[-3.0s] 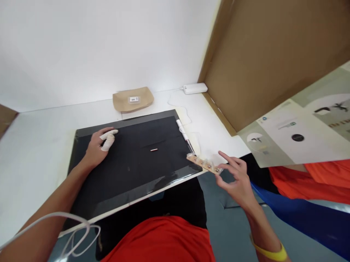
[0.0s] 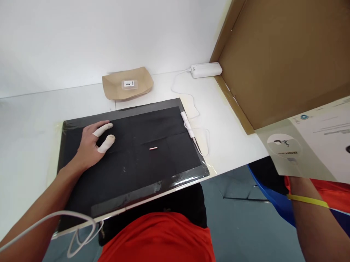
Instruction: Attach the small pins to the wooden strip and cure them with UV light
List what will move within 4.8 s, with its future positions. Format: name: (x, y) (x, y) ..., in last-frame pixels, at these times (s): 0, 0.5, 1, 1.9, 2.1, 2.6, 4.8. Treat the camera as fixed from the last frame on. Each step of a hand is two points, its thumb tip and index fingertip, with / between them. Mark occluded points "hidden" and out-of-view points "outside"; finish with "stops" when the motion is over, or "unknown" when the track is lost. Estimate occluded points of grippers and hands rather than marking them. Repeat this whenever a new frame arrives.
left hand: (113, 134)/(113, 126) (114, 134)/(113, 126) (115, 136)/(114, 126) (123, 139)/(117, 125) (123, 139)/(117, 125) (124, 140)/(118, 124) outside

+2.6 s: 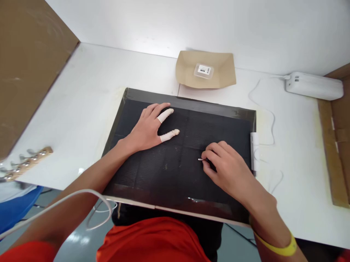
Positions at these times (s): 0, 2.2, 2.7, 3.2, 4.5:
wooden strip with metal holders (second): (27, 164) (27, 164) (15, 172) (14, 168) (180, 129)
small white pin: (201, 159) hidden (207, 137) stops
left hand: (175, 131)/(175, 111) (41, 185)/outside unknown
right hand: (206, 158)/(204, 160) (156, 164)/(154, 142) (54, 172)/(33, 146) (40, 177)/(45, 143) (161, 201)/(168, 177)

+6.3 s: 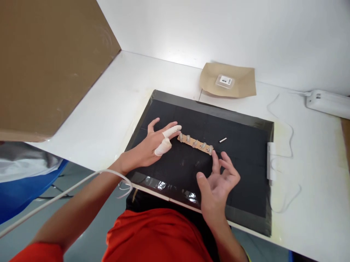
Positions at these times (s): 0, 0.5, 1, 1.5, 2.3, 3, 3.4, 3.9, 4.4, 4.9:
wooden strip with metal holders (second): (195, 144) (198, 144) (197, 143) (197, 140) (195, 135) (202, 139) stops
small white pin: (223, 140) (223, 140) (223, 140) (223, 140) (223, 140) (223, 140) (223, 140) (221, 140) (230, 141) (227, 147)
small metal holder with clear tip: (210, 149) (211, 139) (212, 139) (209, 133) (183, 126) (188, 134) stops
left hand: (170, 145)/(184, 127) (172, 132)/(190, 120) (222, 131)/(214, 141) (216, 123)/(210, 132) (172, 118)/(180, 122) (183, 143)/(184, 119) (189, 143)/(190, 131) (189, 137)/(188, 135) (188, 134)/(187, 134) (187, 134)/(188, 135)
right hand: (200, 170)/(220, 164) (219, 174)/(237, 166) (155, 183)/(163, 173) (159, 173)/(168, 160) (197, 166)/(207, 162) (225, 161)/(236, 155) (232, 150)/(238, 143) (225, 139)/(220, 136) (233, 142)/(230, 141) (230, 147)/(227, 147)

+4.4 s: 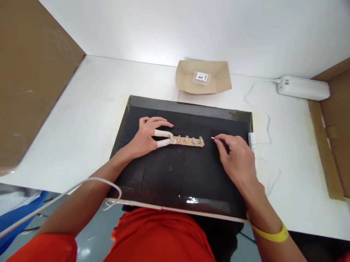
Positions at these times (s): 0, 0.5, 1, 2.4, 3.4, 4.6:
small white pin: (214, 138) (211, 144) (216, 143) (197, 178) (163, 208) hidden
small metal holder with clear tip: (172, 138) (172, 137) (171, 136) (172, 181) stops
left hand: (172, 138)/(172, 138) (171, 138)/(172, 139) (171, 137)/(172, 138) (171, 182)/(177, 185) (169, 185)/(176, 188) (169, 185)/(175, 187)
right hand: (216, 139)/(214, 139) (215, 144)/(212, 144) (219, 145)/(216, 144) (192, 188)/(186, 192) (178, 201)/(171, 203) unknown

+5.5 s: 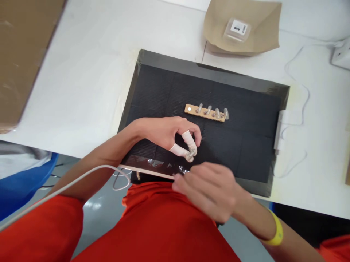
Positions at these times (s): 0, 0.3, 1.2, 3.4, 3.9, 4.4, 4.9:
small white pin: (174, 175) (180, 176) (196, 153) hidden (211, 150) (189, 174) (223, 149)
right hand: (190, 172)/(189, 176) (195, 173)/(193, 174) (196, 164)/(191, 168) unknown

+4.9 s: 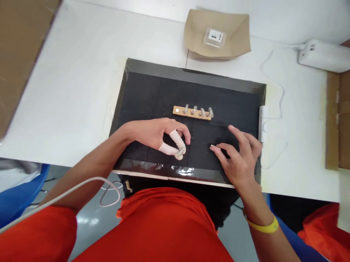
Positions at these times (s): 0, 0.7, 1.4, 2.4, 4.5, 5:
small white pin: (212, 146) (223, 158) (201, 158) hidden hidden hidden
small metal holder with clear tip: (180, 153) (180, 152) (182, 150) (205, 156) (200, 157) (200, 156)
left hand: (177, 154)/(182, 158) (177, 153)/(181, 156) (180, 152)/(184, 155) (203, 155)/(207, 160) (197, 156)/(201, 160) (199, 156)/(202, 159)
right hand: (213, 146)/(218, 147) (227, 163)/(221, 156) (201, 158)/(198, 153) unknown

